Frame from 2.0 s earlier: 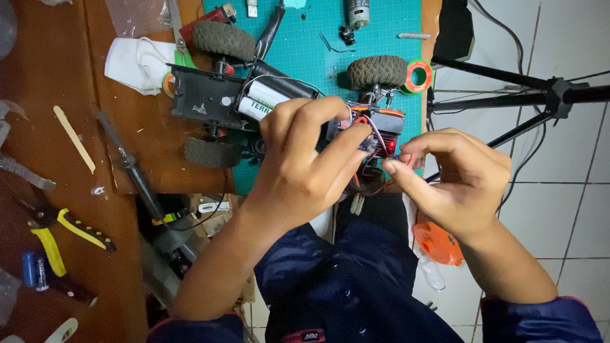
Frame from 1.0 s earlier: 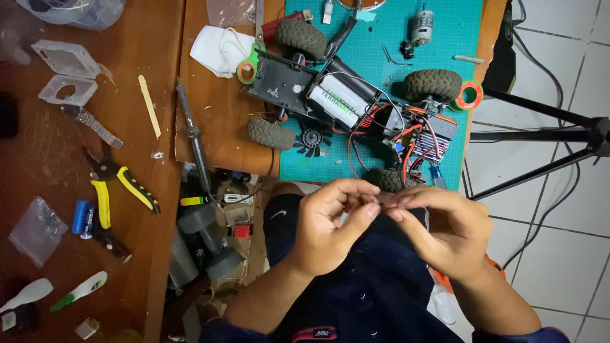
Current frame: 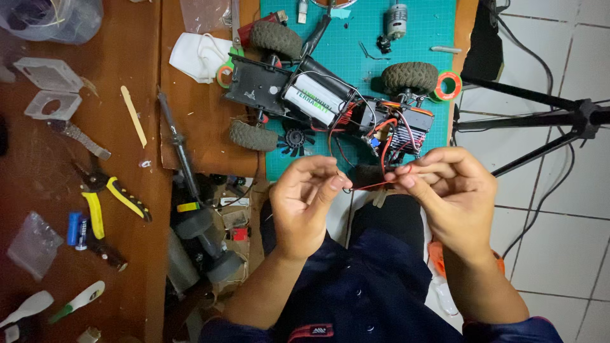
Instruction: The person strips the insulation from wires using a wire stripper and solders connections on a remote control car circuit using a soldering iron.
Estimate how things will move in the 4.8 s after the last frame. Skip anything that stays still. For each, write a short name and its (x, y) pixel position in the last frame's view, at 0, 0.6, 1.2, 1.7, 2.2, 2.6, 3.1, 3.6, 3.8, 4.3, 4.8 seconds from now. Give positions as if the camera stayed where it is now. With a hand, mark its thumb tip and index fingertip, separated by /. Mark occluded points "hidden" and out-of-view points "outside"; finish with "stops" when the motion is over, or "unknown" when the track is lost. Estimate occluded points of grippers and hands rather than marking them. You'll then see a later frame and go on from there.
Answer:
thin red and black wire pair: (367, 186) (370, 184) (390, 191) (410, 186) (407, 187) (374, 184) (352, 174) (374, 153) (379, 151) (390, 143) (394, 150)
left hand: (339, 180)/(333, 164) (348, 182)/(338, 169) (382, 192)/(383, 185) (398, 196)/(403, 188) (395, 186)/(393, 178) (353, 169)/(354, 160) (338, 156)/(337, 145) (361, 137)/(362, 126) (367, 130)/(366, 120) (370, 121)/(367, 120) (393, 133)/(391, 125)
right hand: (410, 176)/(423, 161) (407, 178)/(433, 170) (408, 199)/(433, 186) (420, 184)/(423, 165) (438, 174)/(429, 172) (421, 170)/(424, 151) (399, 162)/(403, 154) (404, 151)/(410, 144) (414, 159)/(412, 155) (424, 147)/(407, 148) (403, 162)/(399, 159)

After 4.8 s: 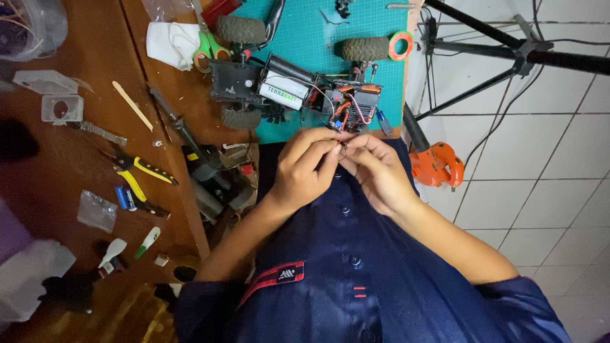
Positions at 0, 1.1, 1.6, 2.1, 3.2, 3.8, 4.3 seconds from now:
thin red and black wire pair: (342, 150) (349, 138) (349, 137) (349, 148) (344, 133) (342, 120) (344, 120)
left hand: (337, 146)/(334, 143) (349, 134)/(349, 128) (344, 127)/(344, 120) (343, 127)/(343, 122) (343, 128)/(341, 123) (339, 118)/(340, 114) (340, 119)/(341, 114)
right hand: (353, 149)/(350, 149) (352, 141)/(351, 137) (355, 137)/(354, 136) (354, 128)/(350, 125) (341, 137)/(349, 118) stops

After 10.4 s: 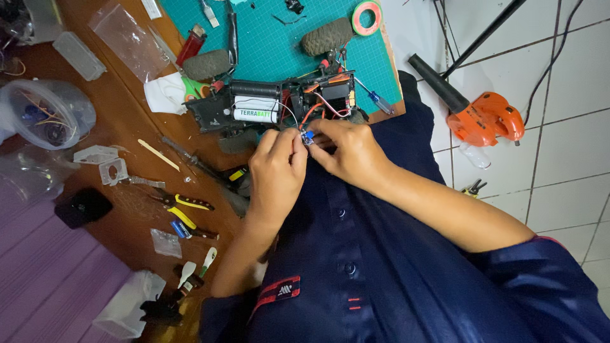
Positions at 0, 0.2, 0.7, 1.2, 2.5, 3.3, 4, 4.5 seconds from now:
yellow-handled wire stripper: (175, 204) (175, 204) (175, 204) (175, 204) (175, 204) (175, 204) (175, 204) (199, 210)
thin red and black wire pair: (299, 133) (299, 133) (301, 134) (298, 143) (312, 165) (310, 190) (289, 167) (280, 152)
left hand: (299, 137)/(298, 134) (299, 137)/(298, 134) (300, 138)/(298, 132) (297, 148)/(295, 144) (304, 159)/(303, 155) (298, 185)/(295, 181) (226, 201)/(225, 198) (222, 201)/(205, 212)
right hand: (310, 145)/(311, 129) (310, 145)/(312, 128) (311, 142)/(312, 130) (316, 144)/(314, 123) (329, 150)/(325, 144) (319, 165)/(320, 163) (295, 171)/(291, 167) (287, 154)/(285, 150)

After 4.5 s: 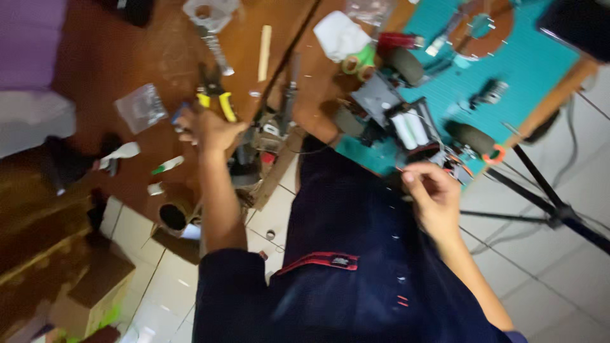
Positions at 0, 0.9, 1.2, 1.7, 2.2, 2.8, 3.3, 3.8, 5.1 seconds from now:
yellow-handled wire stripper: (214, 100) (390, 185) (386, 186) (354, 190) (330, 202) (362, 198) (364, 196) (365, 195) (345, 181)
thin red and black wire pair: (401, 169) (420, 171) (414, 171) (388, 168) (380, 167) (387, 175) (391, 171) (396, 169) (413, 155)
left hand: (248, 122)/(214, 107) (382, 209)/(383, 164) (381, 213)/(378, 167) (350, 217)/(336, 173) (338, 225)/(313, 187) (370, 231)/(352, 184) (370, 224)/(357, 186) (371, 219)/(360, 188) (358, 210)/(347, 173)
right hand: (407, 176)/(406, 171) (426, 175)/(425, 171) (420, 176)/(420, 168) (386, 174)/(389, 177) (382, 170)/(368, 177) (386, 177)/(384, 178) (391, 175)/(389, 179) (393, 171)/(400, 182) (401, 170)/(381, 169)

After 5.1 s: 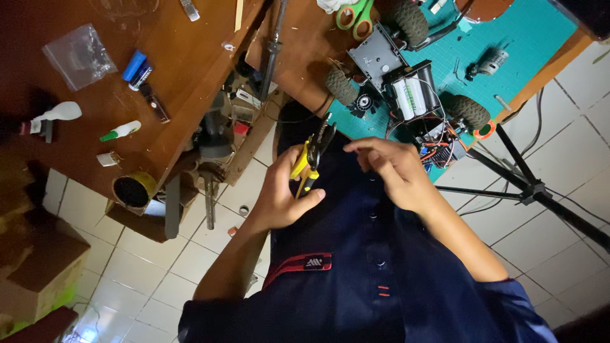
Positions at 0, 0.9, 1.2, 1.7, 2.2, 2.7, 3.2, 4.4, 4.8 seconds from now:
yellow-handled wire stripper: (311, 159) (330, 162) (319, 149) (326, 165) (328, 170) (316, 179) (308, 170) (316, 168) (319, 169)
thin red and black wire pair: (386, 136) (341, 168) (343, 164) (351, 167) (355, 171) (349, 161) (353, 172) (349, 170) (348, 166)
left hand: (323, 192)/(314, 151) (326, 205)/(340, 157) (323, 192)/(324, 144) (324, 201)/(328, 156) (324, 205)/(328, 159) (314, 214)/(319, 169) (307, 208)/(312, 164) (315, 202)/(315, 157) (317, 203)/(317, 157)
right hand: (372, 152)/(351, 149) (345, 165)/(358, 146) (353, 160)/(357, 154) (362, 160)/(362, 154) (363, 156)/(367, 145) (352, 160)/(349, 152) (357, 158)/(357, 135) (354, 160)/(355, 129) (358, 157)/(362, 155)

